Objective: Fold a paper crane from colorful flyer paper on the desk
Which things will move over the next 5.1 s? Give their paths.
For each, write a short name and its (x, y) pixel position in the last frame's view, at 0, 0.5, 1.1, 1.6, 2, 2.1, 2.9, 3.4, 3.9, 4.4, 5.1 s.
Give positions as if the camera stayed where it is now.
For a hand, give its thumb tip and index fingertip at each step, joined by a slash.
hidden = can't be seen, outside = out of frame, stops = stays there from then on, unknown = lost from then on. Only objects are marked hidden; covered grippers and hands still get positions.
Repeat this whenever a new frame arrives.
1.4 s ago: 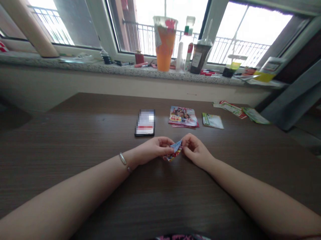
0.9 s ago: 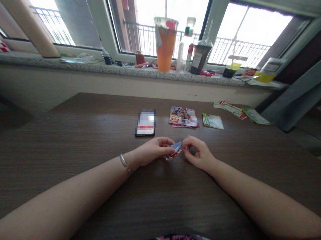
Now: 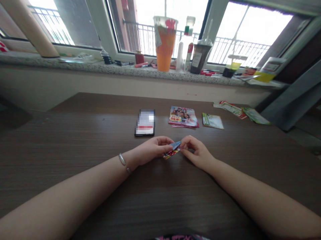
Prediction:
colorful paper crane: (174, 149) (174, 149) (174, 152) (173, 150) (172, 150) (172, 150) (171, 147) (171, 146) (170, 147) (170, 145) (170, 143)
left hand: (176, 149)/(174, 148) (176, 150)/(175, 148) (179, 155)/(177, 151) (180, 154)/(177, 154) (178, 152)/(174, 155) (178, 152)/(173, 154) (178, 150)/(174, 152) (177, 148)/(174, 151) (177, 148)/(173, 151) (176, 147)/(173, 150) (175, 145)/(173, 150)

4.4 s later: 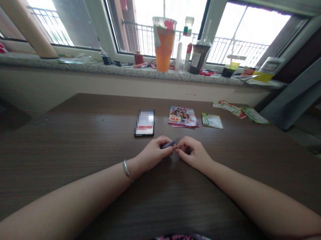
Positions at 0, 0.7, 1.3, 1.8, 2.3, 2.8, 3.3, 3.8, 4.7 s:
colorful paper crane: (170, 145) (169, 144) (175, 144) (175, 145) (174, 145) (174, 145) (176, 150) (176, 151) (174, 146)
left hand: (175, 148)/(173, 151) (175, 146)/(172, 150) (176, 146)/(174, 139) (175, 146)/(174, 146) (175, 148)/(171, 148) (176, 147)/(172, 148) (176, 152)/(176, 151) (176, 150)/(176, 150) (173, 146)/(170, 148)
right hand: (177, 151)/(178, 152) (175, 151)/(178, 151) (174, 151)/(178, 151) (175, 149)/(178, 151) (175, 150)/(178, 154) (175, 151)/(178, 152) (181, 144)/(180, 148) (181, 143)/(180, 147) (176, 149)/(178, 149)

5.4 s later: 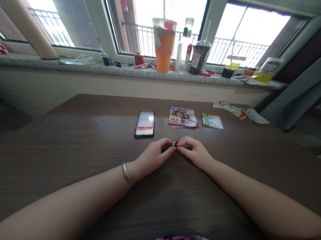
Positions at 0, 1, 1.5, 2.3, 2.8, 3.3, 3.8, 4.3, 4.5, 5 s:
left hand: (175, 148)/(175, 149) (169, 141)/(169, 145) (166, 138)/(161, 142) (169, 140)/(164, 144) (174, 144)/(171, 146) (172, 142)/(166, 146) (171, 141)/(166, 144) (168, 139)/(168, 141) (168, 139)/(169, 141) (168, 141)/(171, 141)
right hand: (178, 149)/(178, 149) (180, 144)/(185, 144) (185, 139)/(189, 142) (179, 142)/(179, 142) (176, 144)/(178, 145) (179, 143)/(181, 146) (182, 142)/(180, 144) (181, 141)/(179, 139) stops

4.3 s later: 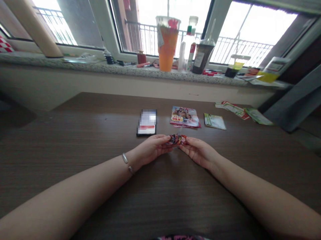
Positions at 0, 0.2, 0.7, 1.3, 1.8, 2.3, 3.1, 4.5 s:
colorful paper crane: (177, 139) (176, 139) (178, 140) (179, 139) (180, 138) (180, 138) (176, 146) (190, 120)
left hand: (172, 137)/(172, 139) (171, 138)/(172, 139) (172, 139)/(175, 139) (172, 136)/(173, 138) (172, 132)/(167, 142) (170, 131)/(164, 142) (165, 132)/(156, 144) (170, 157)/(170, 159)
right hand: (185, 139)/(182, 138) (184, 139)/(180, 137) (186, 139)/(181, 137) (185, 134)/(184, 137) (191, 132)/(190, 140) (193, 130)/(197, 144) (190, 135)/(190, 136) (192, 119)/(194, 121)

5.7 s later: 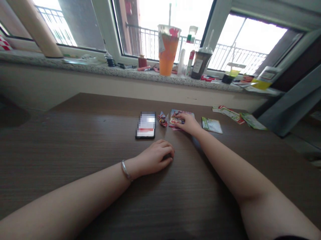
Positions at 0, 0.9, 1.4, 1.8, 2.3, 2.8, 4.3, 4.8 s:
colorful square flyer sheet: (182, 119) (182, 119) (185, 119) (185, 119) (186, 123) (187, 135) (190, 149) (191, 154)
colorful square flyer sheet: hidden hidden hidden hidden hidden hidden (188, 129) (197, 123)
left hand: (172, 159)/(173, 159) (174, 159)/(175, 160) (174, 160)/(175, 160) (174, 159)/(175, 159) (171, 153)/(174, 149) (176, 156)/(182, 147) (176, 156)/(179, 157) (172, 158)/(180, 158)
right hand: (175, 123)/(174, 118) (183, 126)/(182, 128) (183, 130)/(183, 130) (184, 129)/(183, 130) (186, 136)/(189, 138) (185, 150)/(188, 151) (202, 130)/(203, 134) (205, 130)/(203, 128)

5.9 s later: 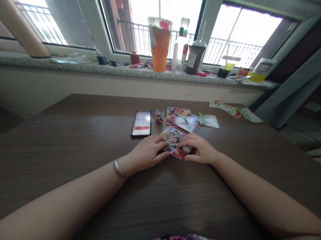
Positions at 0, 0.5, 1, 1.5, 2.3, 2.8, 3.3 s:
colorful square flyer sheet: (176, 143) (174, 142) (172, 151) (175, 159) (178, 160) (178, 160) (175, 159)
left hand: (169, 154)/(171, 146) (168, 152)/(170, 148) (164, 151)/(169, 143) (167, 159)/(175, 154) (171, 158)/(176, 150) (172, 158)/(179, 154) (170, 159)/(176, 155)
right hand: (182, 161)/(178, 149) (183, 157)/(178, 158) (185, 160)/(184, 163) (185, 155)/(184, 158) (182, 150)/(181, 150) (180, 146)/(180, 147) (181, 147)/(181, 147)

